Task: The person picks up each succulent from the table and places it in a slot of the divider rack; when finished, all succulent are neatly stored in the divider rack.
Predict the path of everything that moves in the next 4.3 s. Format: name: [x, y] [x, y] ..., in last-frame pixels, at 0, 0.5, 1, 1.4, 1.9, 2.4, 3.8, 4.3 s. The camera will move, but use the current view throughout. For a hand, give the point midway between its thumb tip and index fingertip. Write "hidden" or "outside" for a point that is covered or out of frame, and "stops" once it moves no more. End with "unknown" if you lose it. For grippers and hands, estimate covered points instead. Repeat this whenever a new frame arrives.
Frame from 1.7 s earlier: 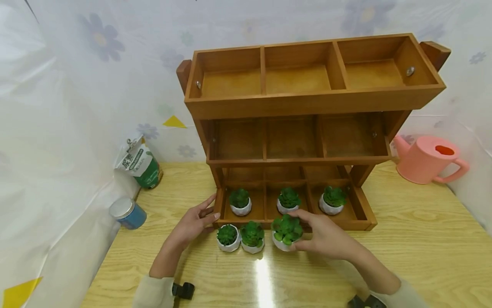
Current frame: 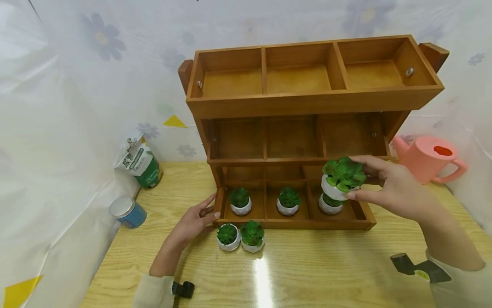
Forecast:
broad-leaf succulent in white pot: [343, 178] [356, 155] [360, 142] [356, 133] [352, 131] [355, 132] [357, 141] [357, 141]
right hand: [347, 179] [360, 157] [366, 142] [359, 132] [354, 128] [356, 129] [383, 141] [387, 170]

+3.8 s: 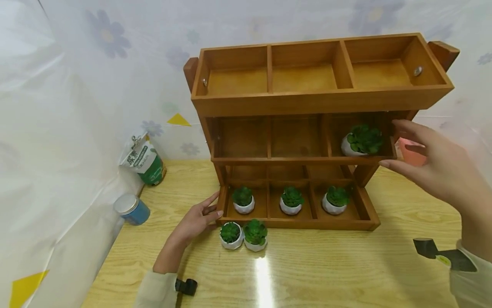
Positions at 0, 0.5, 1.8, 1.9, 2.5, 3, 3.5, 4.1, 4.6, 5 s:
rosette succulent in white pot: [255, 235] [255, 235] [255, 235] [255, 235] [255, 235] [255, 239] [254, 242] [255, 242] [265, 234] [278, 214]
right hand: [389, 141] [392, 171] [287, 234] [282, 235] [267, 234] [264, 236] [259, 240] [256, 243] [264, 235] [278, 216]

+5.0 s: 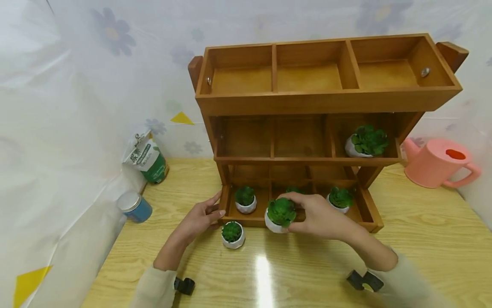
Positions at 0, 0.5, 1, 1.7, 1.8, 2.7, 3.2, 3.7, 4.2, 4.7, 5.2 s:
rosette succulent in white pot: [281, 215] [295, 191] [305, 158] [306, 134] [306, 133] [301, 135] [301, 142] stops
right hand: [280, 216] [295, 192] [306, 160] [309, 132] [307, 131] [299, 133] [300, 142] [318, 161] [275, 214] [264, 235] [249, 235]

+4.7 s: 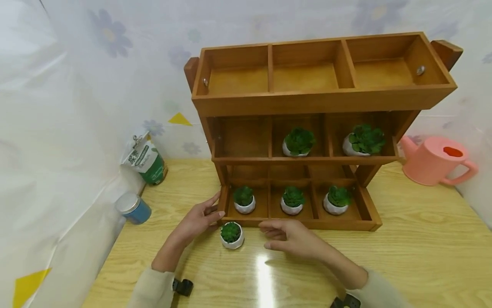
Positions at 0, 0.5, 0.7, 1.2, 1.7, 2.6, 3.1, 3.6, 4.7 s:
small spiky succulent in white pot: [232, 235] [232, 235] [232, 235] [230, 237] [229, 240] [231, 241] [233, 239] [239, 221] [252, 187]
right hand: [264, 235] [249, 235] [245, 235] [242, 235] [238, 237] [231, 241] [236, 237] [240, 220] [254, 187]

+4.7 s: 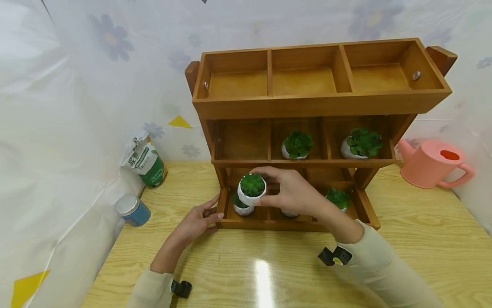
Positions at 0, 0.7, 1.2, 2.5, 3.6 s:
small spiky succulent in white pot: [251, 189] [252, 180] [250, 171] [240, 140] [237, 148]
right hand: [253, 190] [254, 180] [252, 171] [241, 141] [246, 145]

